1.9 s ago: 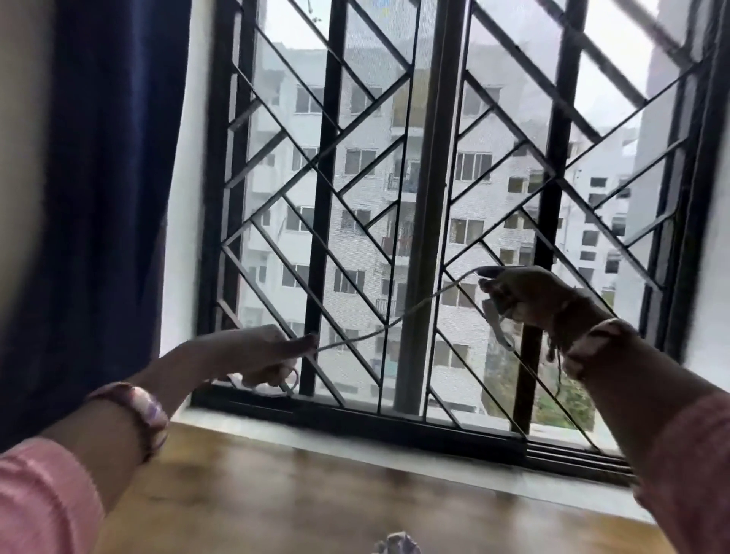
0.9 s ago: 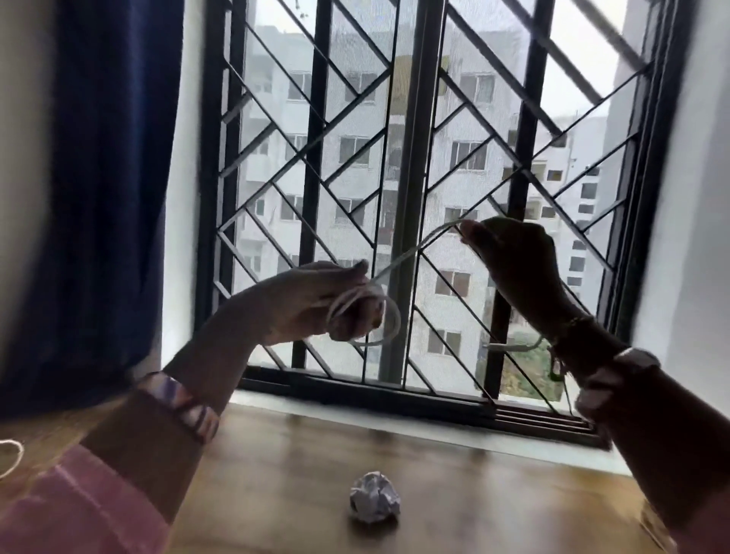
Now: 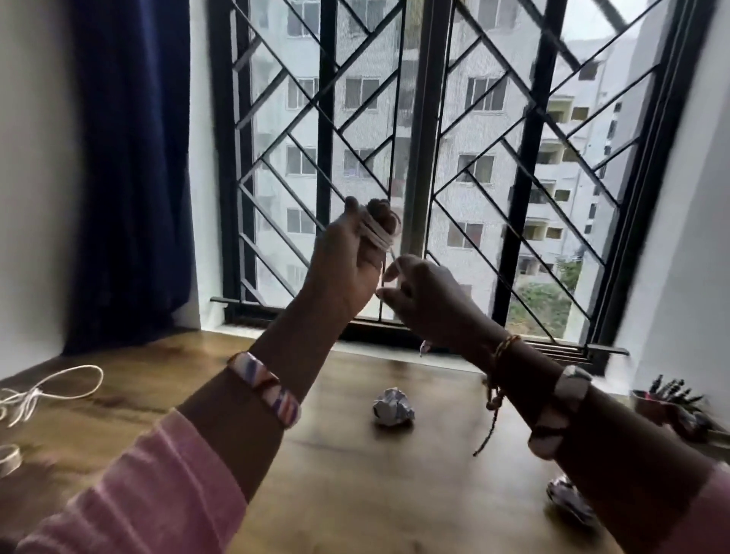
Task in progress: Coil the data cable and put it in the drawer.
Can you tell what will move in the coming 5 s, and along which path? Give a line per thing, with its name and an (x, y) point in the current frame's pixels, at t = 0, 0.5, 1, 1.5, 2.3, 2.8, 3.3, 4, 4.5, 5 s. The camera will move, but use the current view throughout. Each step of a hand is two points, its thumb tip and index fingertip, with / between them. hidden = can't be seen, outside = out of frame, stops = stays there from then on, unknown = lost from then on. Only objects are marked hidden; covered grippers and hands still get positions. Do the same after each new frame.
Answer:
white data cable: (378, 231) (387, 282) (387, 257) (380, 260) (377, 273) (390, 292) (460, 247) (585, 351) (594, 306) (633, 297)
left hand: (362, 194)/(388, 202) (401, 248)/(399, 295) (402, 241)/(403, 250) (387, 262)/(375, 266) (383, 260)/(373, 271) (389, 283)/(381, 291) (454, 253)/(447, 266) (578, 319)/(555, 295) (588, 287)/(568, 280) (596, 295)/(592, 284)
right hand: (378, 285)/(379, 278) (403, 243)/(401, 246) (399, 226)/(383, 249) (384, 264)/(377, 252) (382, 276)/(384, 280) (389, 267)/(374, 260) (459, 222)/(462, 216) (607, 275)/(566, 308) (582, 254)/(527, 281) (638, 261)/(612, 286)

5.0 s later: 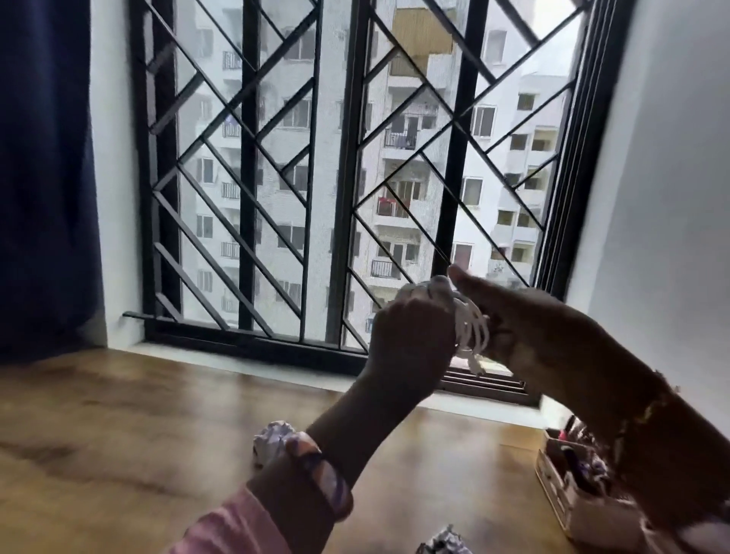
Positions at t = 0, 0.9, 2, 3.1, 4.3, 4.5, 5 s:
white data cable: (469, 327) (453, 405) (330, 340) (382, 374) hidden hidden hidden
left hand: (446, 323)/(439, 309) (457, 380)/(449, 378) (348, 328)/(335, 335) (377, 318)/(391, 348) unknown
right hand: (452, 283)/(437, 312) (437, 385)/(468, 409) (328, 332)/(327, 338) (386, 326)/(383, 328) unknown

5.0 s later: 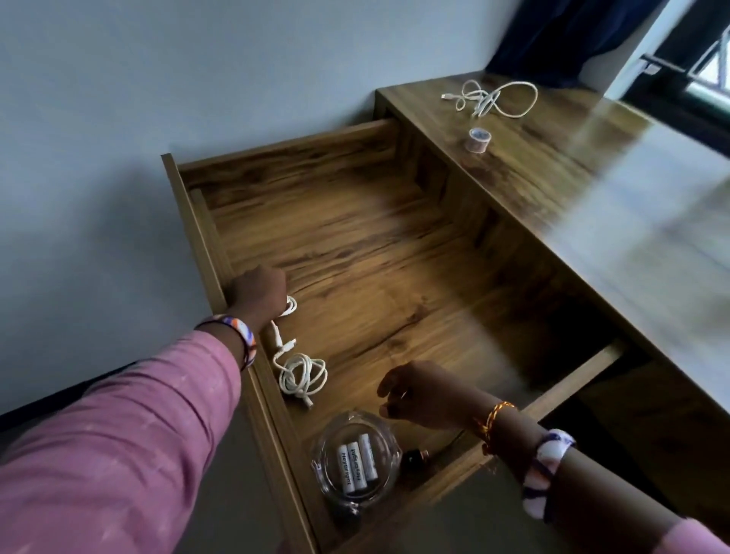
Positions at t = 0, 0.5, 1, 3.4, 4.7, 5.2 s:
left hand: (274, 288)/(274, 284) (362, 267)/(356, 264) (542, 175)/(536, 157) unknown
right hand: (379, 405)/(374, 387) (410, 327)/(399, 312) (583, 214)/(573, 200) unknown

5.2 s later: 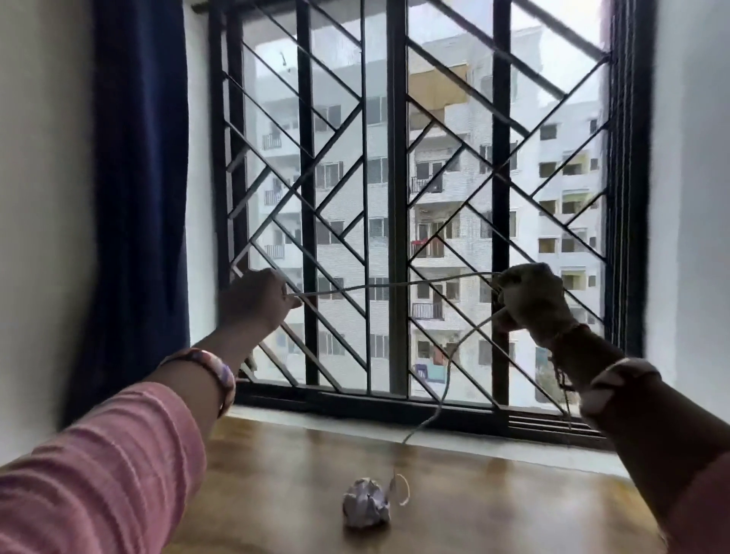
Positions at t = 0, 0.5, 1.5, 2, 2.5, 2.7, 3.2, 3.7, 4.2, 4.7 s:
white data cable: (422, 281) (451, 307) (369, 323) (319, 319) (312, 249) (299, 272) (318, 286) (18, 261) outside (69, 373)
left hand: (304, 296)/(287, 295) (295, 293)/(281, 314) (301, 246)/(314, 249) (278, 295)/(261, 292) (288, 218)/(282, 223) (232, 218)/(222, 211) (290, 301)/(282, 336) outside outside (26, 285)/(21, 292)

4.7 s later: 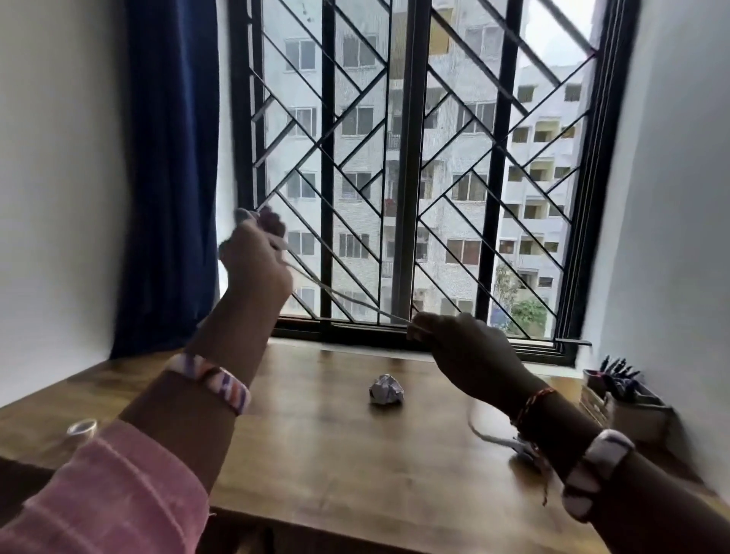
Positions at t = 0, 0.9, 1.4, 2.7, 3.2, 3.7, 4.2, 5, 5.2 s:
white data cable: (291, 265) (372, 259) (382, 227) hidden (125, 253) (165, 238) (232, 254) (489, 243) (528, 243)
left hand: (245, 212)/(259, 216) (367, 213)/(364, 228) (372, 200)/(388, 210) (226, 238)/(217, 272) (87, 191)/(118, 239) (157, 217)/(163, 204) (195, 249)/(203, 213) (497, 231)/(483, 256) (541, 235)/(536, 254)
right hand: (421, 327)/(406, 325) (395, 271)/(386, 268) (385, 252)/(381, 246) (206, 274)/(205, 277) (95, 229)/(98, 225) (160, 188)/(154, 199) (213, 196)/(200, 225) (497, 250)/(484, 236) (537, 245)/(529, 218)

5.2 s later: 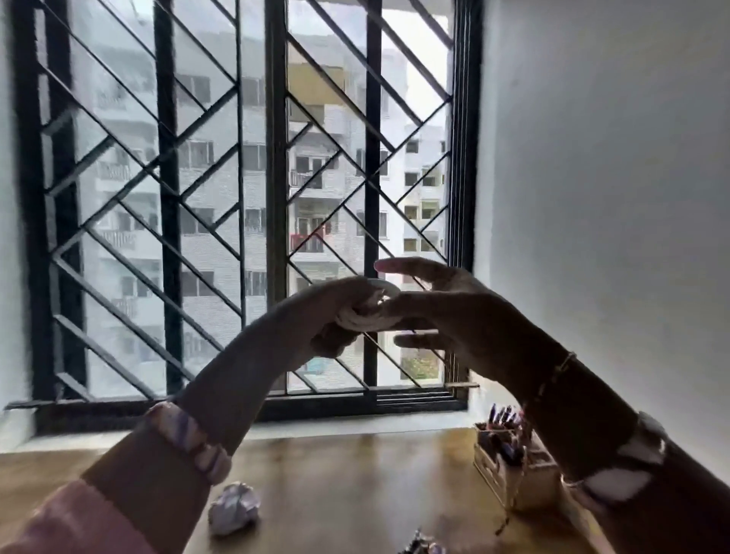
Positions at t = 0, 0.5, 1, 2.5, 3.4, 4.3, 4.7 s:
white data cable: (370, 307) (408, 316) (415, 303) (388, 413) (379, 316) (192, 325) (137, 367)
left hand: (387, 294)/(381, 323) (411, 298)/(419, 314) (411, 265)/(416, 312) (399, 372)/(360, 330) (376, 302)/(371, 310) (194, 299)/(179, 291) (141, 321)/(144, 322)
right hand: (379, 310)/(368, 271) (406, 307)/(398, 286) (413, 294)/(420, 291) (371, 317)/(377, 344) (388, 258)/(380, 275) (181, 300)/(174, 333) (131, 340)/(145, 366)

